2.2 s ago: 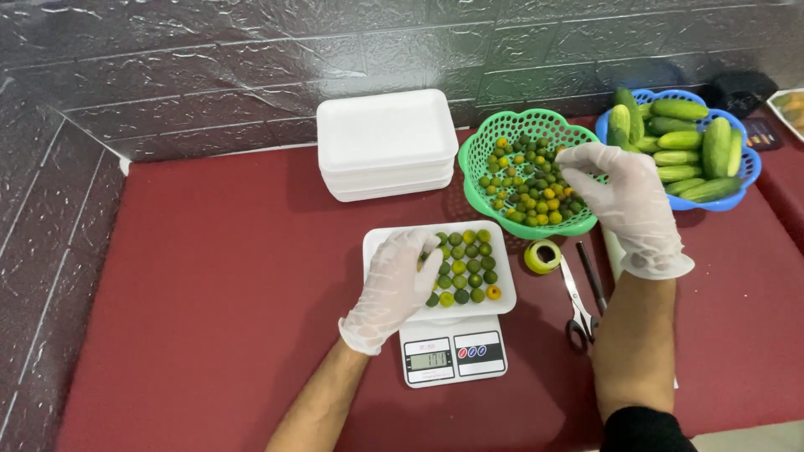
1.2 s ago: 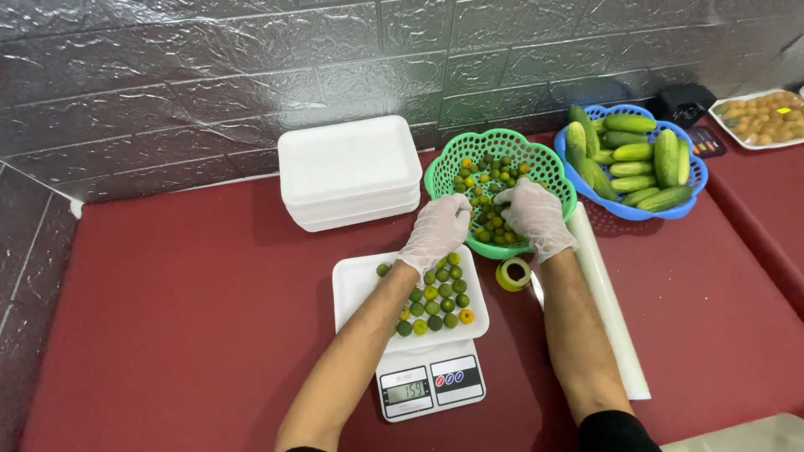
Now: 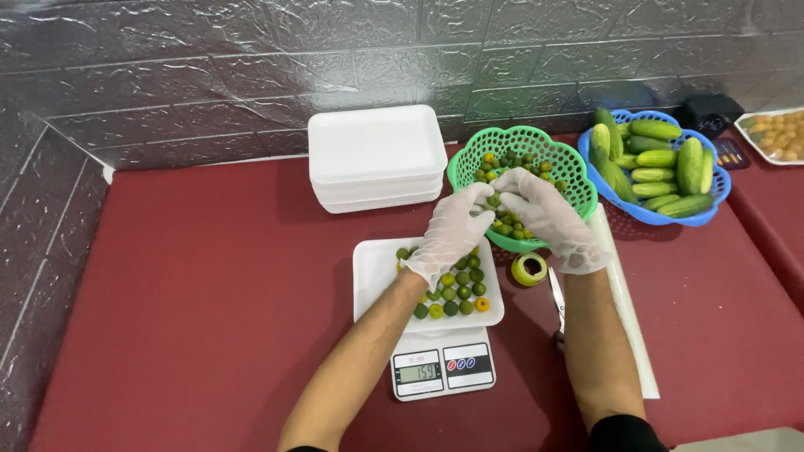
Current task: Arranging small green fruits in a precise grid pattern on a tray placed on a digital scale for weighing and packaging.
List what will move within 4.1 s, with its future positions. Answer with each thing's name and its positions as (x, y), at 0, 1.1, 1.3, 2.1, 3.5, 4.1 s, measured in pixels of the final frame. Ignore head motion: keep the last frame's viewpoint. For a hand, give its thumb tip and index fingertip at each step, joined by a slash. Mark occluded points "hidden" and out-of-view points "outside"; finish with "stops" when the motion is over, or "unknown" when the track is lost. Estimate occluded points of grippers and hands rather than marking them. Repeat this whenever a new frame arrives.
small green citrus fruit: (494, 201) (386, 254) stops
left hand: (494, 217)/(496, 192) (388, 266)/(387, 252) (387, 267)/(385, 256) (387, 267)/(382, 260) (374, 265)/(376, 258) (473, 217)/(476, 208)
right hand: (500, 197)/(493, 189) (406, 256)/(398, 243) (411, 258)/(391, 241) (420, 250)/(405, 240) (458, 217)/(436, 203) (558, 183)/(556, 165)

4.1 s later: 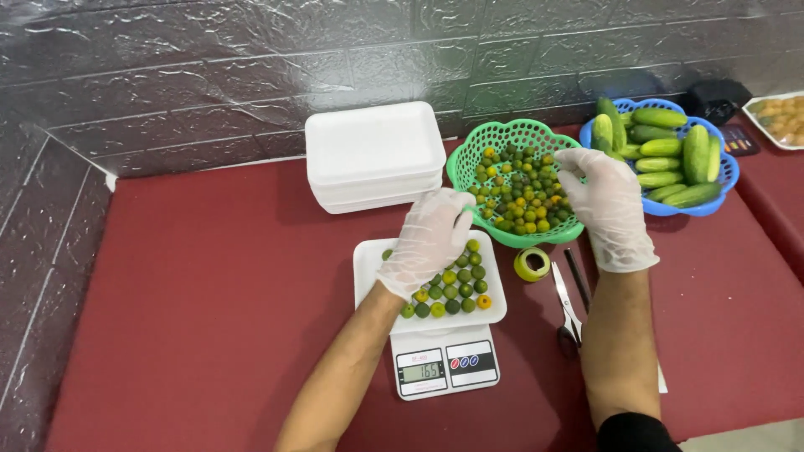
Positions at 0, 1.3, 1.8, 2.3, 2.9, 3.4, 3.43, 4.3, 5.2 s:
small dark green citrus fruit: hidden hidden hidden hidden hidden hidden hidden (512, 182) (396, 253)
left hand: (473, 213)/(477, 205) (506, 211)/(508, 212) (496, 201)/(504, 202) (484, 197)/(494, 193) (484, 197)/(493, 194) (485, 196)/(494, 192) (485, 196)/(494, 191) (489, 192)/(501, 182) (399, 264)/(399, 244)
right hand: (559, 177)/(557, 158) (536, 217)/(531, 207) (544, 191)/(524, 176) (525, 209)/(521, 196) (533, 205)/(523, 196) (514, 204)/(513, 194) (514, 204)/(513, 195) (514, 192)/(511, 171) (406, 259)/(404, 246)

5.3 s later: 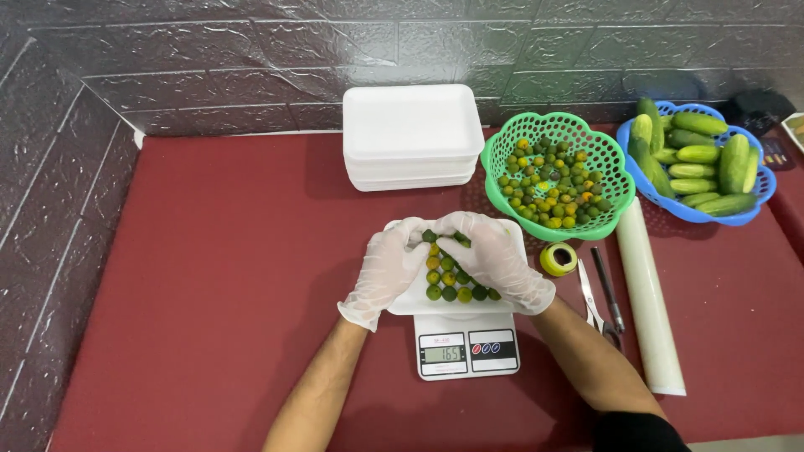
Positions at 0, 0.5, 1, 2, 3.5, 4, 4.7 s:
small dark green citrus fruit: (428, 236) (419, 249) stops
small green citrus fruit: hidden hidden hidden hidden hidden (540, 173) (446, 229)
left hand: (427, 249)/(432, 228) (419, 262)/(416, 245) (417, 263)/(414, 251) (412, 261)/(408, 252) (533, 191)/(531, 193) (522, 191)/(524, 187) (448, 236)/(446, 219)
right hand: (438, 246)/(438, 231) (429, 248)/(427, 244) (436, 242)/(438, 242) (465, 220)/(460, 213) (547, 189)/(544, 184) (548, 178)/(538, 166) (453, 235)/(444, 221)

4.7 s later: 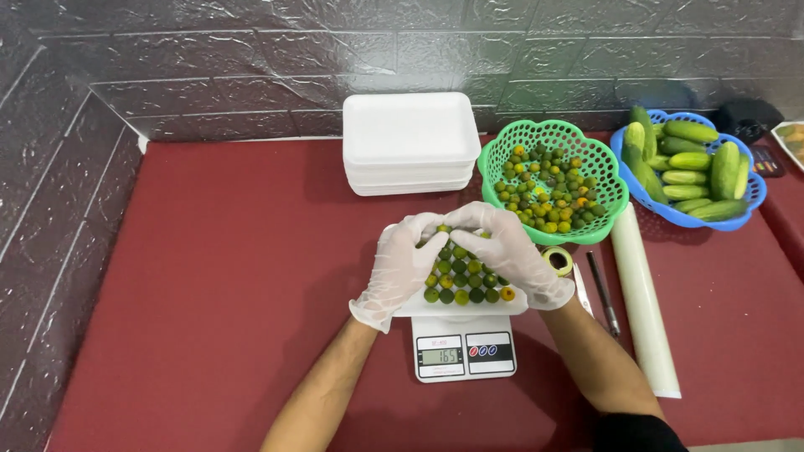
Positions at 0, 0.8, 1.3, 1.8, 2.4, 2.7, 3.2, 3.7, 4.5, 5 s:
small green citrus fruit: (443, 230) (416, 263) stops
small yellow-green citrus fruit: hidden hidden hidden hidden hidden hidden hidden hidden (582, 184) (535, 194)
left hand: (446, 237)/(444, 220) (417, 278)/(412, 262) (419, 279)/(414, 264) (414, 279)/(408, 264) (413, 262)/(407, 252) (473, 230)/(468, 218) (514, 199)/(515, 195) (534, 203)/(534, 201) (535, 203)/(537, 201) (512, 206)/(521, 186)
right hand: (450, 236)/(441, 222) (423, 261)/(421, 258) (431, 250)/(429, 246) (442, 241)/(439, 238) (564, 167)/(562, 152) (599, 175)/(599, 158) (575, 185)/(565, 176) (602, 209)/(581, 197) (589, 183)/(578, 173) (533, 209)/(537, 175)

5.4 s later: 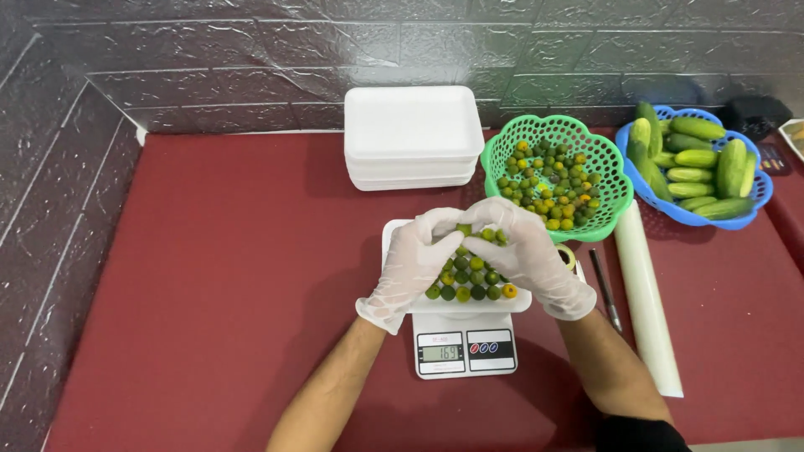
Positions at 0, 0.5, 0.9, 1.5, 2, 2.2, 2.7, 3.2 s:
small yellow-green citrus fruit: (464, 230) (426, 261) (418, 271) stops
left hand: (463, 237)/(469, 215) (418, 267)/(425, 245) (412, 286)/(415, 263) (415, 285)/(415, 267) (414, 286)/(417, 264) (413, 286)/(416, 264) (409, 282)/(413, 262) (421, 253)/(425, 234)
right hand: (458, 246)/(460, 220) (425, 271)/(423, 254) (419, 283)/(422, 270) (436, 258)/(444, 250) (454, 242)/(458, 238) (470, 228)/(473, 224) (522, 195)/(528, 191) (590, 165)/(590, 147)

